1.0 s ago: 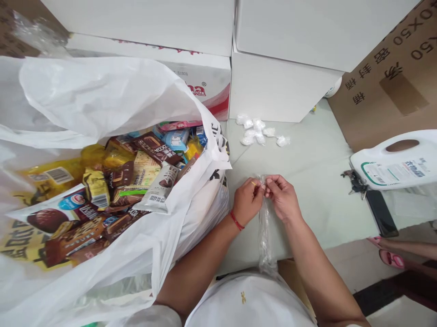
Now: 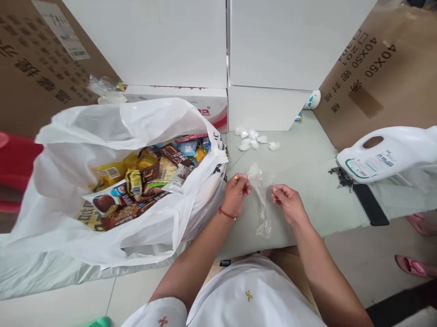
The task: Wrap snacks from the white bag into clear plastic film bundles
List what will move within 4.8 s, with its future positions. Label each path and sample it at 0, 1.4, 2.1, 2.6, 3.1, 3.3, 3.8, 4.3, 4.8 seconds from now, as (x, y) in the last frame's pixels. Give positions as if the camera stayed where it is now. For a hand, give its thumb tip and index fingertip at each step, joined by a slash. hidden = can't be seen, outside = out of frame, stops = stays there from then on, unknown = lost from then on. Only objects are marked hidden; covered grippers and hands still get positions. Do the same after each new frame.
clear plastic film: (260, 200) (272, 183) (265, 172) (272, 181) (270, 206) (274, 207) (273, 214) (273, 191) (265, 178)
right hand: (273, 186)/(273, 188) (291, 171)/(294, 178) (277, 173)/(282, 176) (299, 188)/(301, 186) (297, 206)/(296, 204) (293, 207)/(292, 206) (308, 202)/(297, 213) (280, 162)/(282, 158) (270, 172)/(269, 161)

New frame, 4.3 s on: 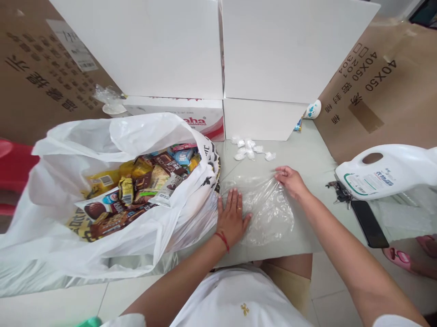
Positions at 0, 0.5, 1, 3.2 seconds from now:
clear plastic film: (263, 207) (256, 193) (259, 206) (259, 206)
white snack bar packet: (168, 189) hidden hidden (209, 181)
left hand: (249, 214)/(240, 195) (253, 200)/(244, 185) (264, 194)/(261, 181) unknown
right hand: (274, 177)/(277, 172) (262, 186)/(262, 175) (257, 204)/(257, 188) (210, 183)/(211, 179)

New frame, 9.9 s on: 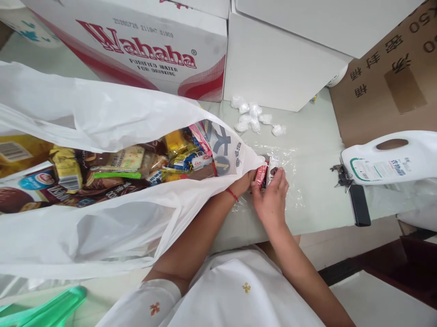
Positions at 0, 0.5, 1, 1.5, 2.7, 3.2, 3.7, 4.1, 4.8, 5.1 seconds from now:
clear plastic film: (273, 179) (273, 179) (276, 185) (283, 181) (279, 174) (280, 176) (278, 173) (277, 174) (272, 174) (269, 174)
white snack bar packet: (272, 171) (276, 174) (276, 174) (282, 179) (288, 180) (286, 176) (282, 170) (280, 170) (266, 171) (265, 171)
red snack bar packet: (261, 174) (253, 183) (252, 186) (267, 193) (279, 194) (281, 186) (277, 183) (277, 186) (267, 187) (267, 187)
red and cream snack packet: (266, 175) (260, 177) (260, 177) (267, 184) (276, 186) (276, 182) (276, 178) (276, 179) (264, 181) (263, 180)
right hand: (256, 181)/(276, 166) (252, 193)/(265, 171) (245, 215)/(240, 214) (292, 206)/(288, 205) (298, 183)/(293, 180) (300, 169)/(295, 167) (289, 163)/(287, 165) (288, 162)/(284, 163) (271, 180)/(267, 168) (271, 180)/(267, 167)

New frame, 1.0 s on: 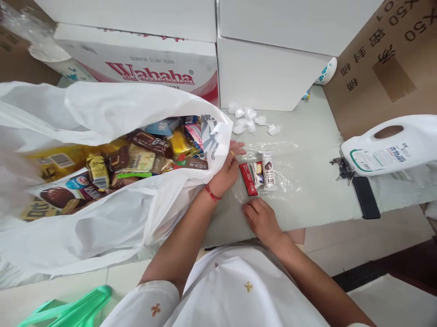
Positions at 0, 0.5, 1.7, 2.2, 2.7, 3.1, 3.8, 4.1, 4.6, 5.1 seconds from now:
clear plastic film: (266, 174) (273, 171) (272, 167) (273, 168) (273, 167) (272, 168) (264, 166) (262, 167) (263, 163) (265, 165)
white snack bar packet: (268, 170) (273, 169) (281, 171) (280, 168) (277, 164) (275, 164) (261, 165) (260, 165) (262, 162) (264, 162)
red snack bar packet: (248, 179) (263, 185) (277, 187) (278, 179) (275, 178) (275, 180) (265, 181) (264, 181) (272, 179) (280, 177)
red and cream snack packet: (257, 174) (264, 178) (274, 181) (275, 177) (275, 173) (275, 175) (262, 176) (262, 175) (269, 174) (276, 172)
left hand: (239, 160)/(250, 158) (239, 181)/(244, 181) (267, 195)/(276, 172) (268, 180)/(267, 183) (265, 166)/(269, 168) (269, 173)/(269, 173) (251, 159)/(253, 162) (248, 173)/(242, 178) (270, 187)/(275, 176) (270, 181)/(271, 172)
right hand: (246, 208)/(241, 209) (288, 197)/(285, 196) (295, 176)/(291, 174) (295, 162)/(291, 161) (287, 159)/(285, 161) (285, 158)/(283, 159) (269, 175)/(264, 164) (269, 175)/(264, 163) (268, 175)/(263, 164) (267, 151)/(262, 138)

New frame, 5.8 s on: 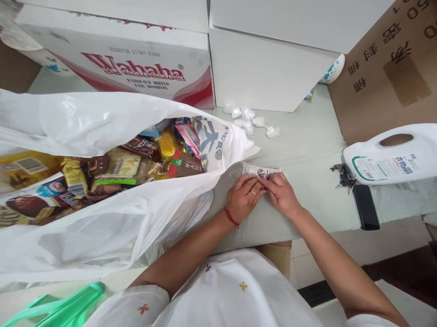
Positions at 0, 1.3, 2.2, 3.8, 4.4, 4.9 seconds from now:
clear plastic film: (257, 174) (260, 177) (260, 177) (248, 178) stops
red snack bar packet: hidden (271, 187) (269, 185) (254, 186) stops
red and cream snack packet: hidden (272, 181) (269, 178) (254, 180) stops
right hand: (266, 186)/(254, 177) (283, 173)/(279, 173) (281, 168)/(280, 168) (260, 184)/(259, 168) stops

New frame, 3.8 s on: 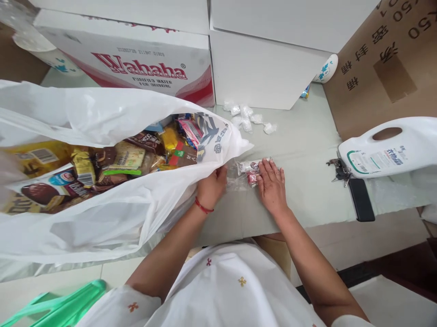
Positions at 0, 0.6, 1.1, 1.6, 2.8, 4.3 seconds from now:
clear plastic film: (247, 173) (248, 174) (245, 173) (256, 173) (258, 168) (278, 173)
white snack bar packet: (251, 166) (252, 166) (250, 166) (257, 167) (258, 163) (276, 177)
red snack bar packet: (253, 180) (252, 180) (252, 179) hidden hidden (276, 164)
right hand: (259, 178)/(258, 163) (259, 178)/(257, 163) (259, 177)/(258, 164) (258, 177)/(256, 164) (258, 176)/(255, 165) (286, 176)/(278, 161)

